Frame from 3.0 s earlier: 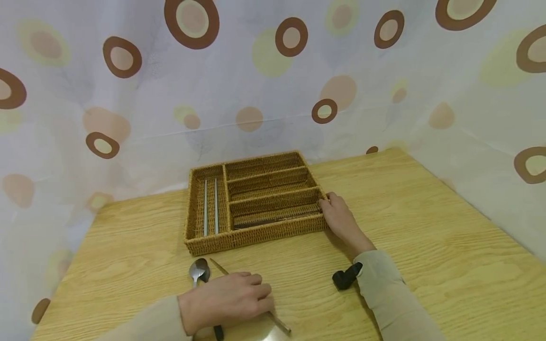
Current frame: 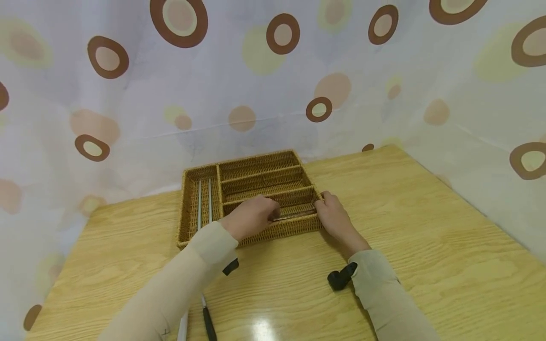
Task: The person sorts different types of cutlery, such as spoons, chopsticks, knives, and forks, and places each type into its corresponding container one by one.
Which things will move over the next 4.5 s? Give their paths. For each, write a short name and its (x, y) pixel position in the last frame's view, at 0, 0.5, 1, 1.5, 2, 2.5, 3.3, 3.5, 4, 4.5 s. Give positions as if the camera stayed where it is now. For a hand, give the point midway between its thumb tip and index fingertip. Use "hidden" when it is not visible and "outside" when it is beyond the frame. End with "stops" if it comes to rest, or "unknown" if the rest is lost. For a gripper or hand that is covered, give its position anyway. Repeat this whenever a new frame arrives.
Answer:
black-handled spoon: (204, 301) (204, 301) (204, 301) (204, 302) (208, 301) (220, 298) (232, 294) (233, 292) (240, 247) (253, 197)
left hand: (282, 217) (256, 221) (220, 271) (207, 290) (219, 282) (230, 285) (243, 284) (241, 282) (247, 243) (256, 198)

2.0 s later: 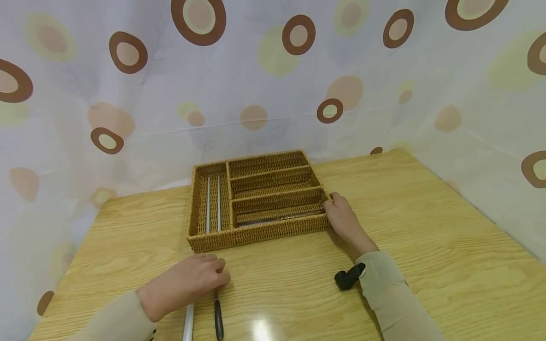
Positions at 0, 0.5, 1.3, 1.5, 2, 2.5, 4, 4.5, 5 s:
black-handled spoon: (216, 296) (228, 293) (240, 290) (241, 287) (249, 244) (263, 195) (260, 169) (260, 166) hidden
left hand: (227, 277) (238, 281) (250, 281) (248, 279) (256, 240) (266, 196) (262, 171) (262, 171) (264, 181)

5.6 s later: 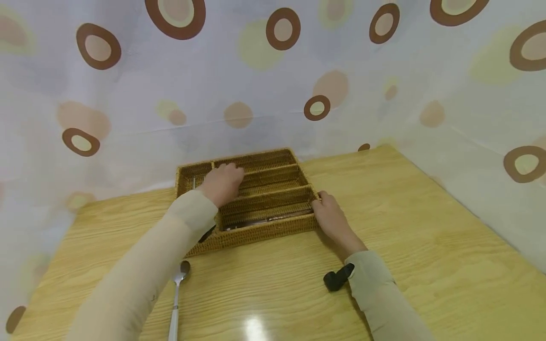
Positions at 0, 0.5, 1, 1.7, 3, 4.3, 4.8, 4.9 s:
white-handled spoon: (176, 307) (176, 307) (176, 307) (174, 310) (197, 280) (234, 189) (249, 170) (252, 166)
left hand: (247, 183) (237, 216) (208, 281) (191, 295) (205, 273) (240, 194) (253, 172) (255, 169)

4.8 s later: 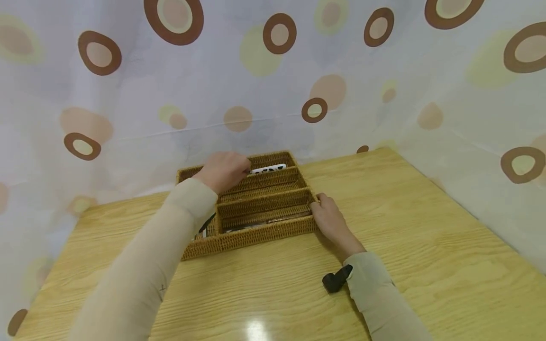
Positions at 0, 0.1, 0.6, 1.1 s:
white-handled spoon: (248, 172) (251, 169) (254, 160) hidden

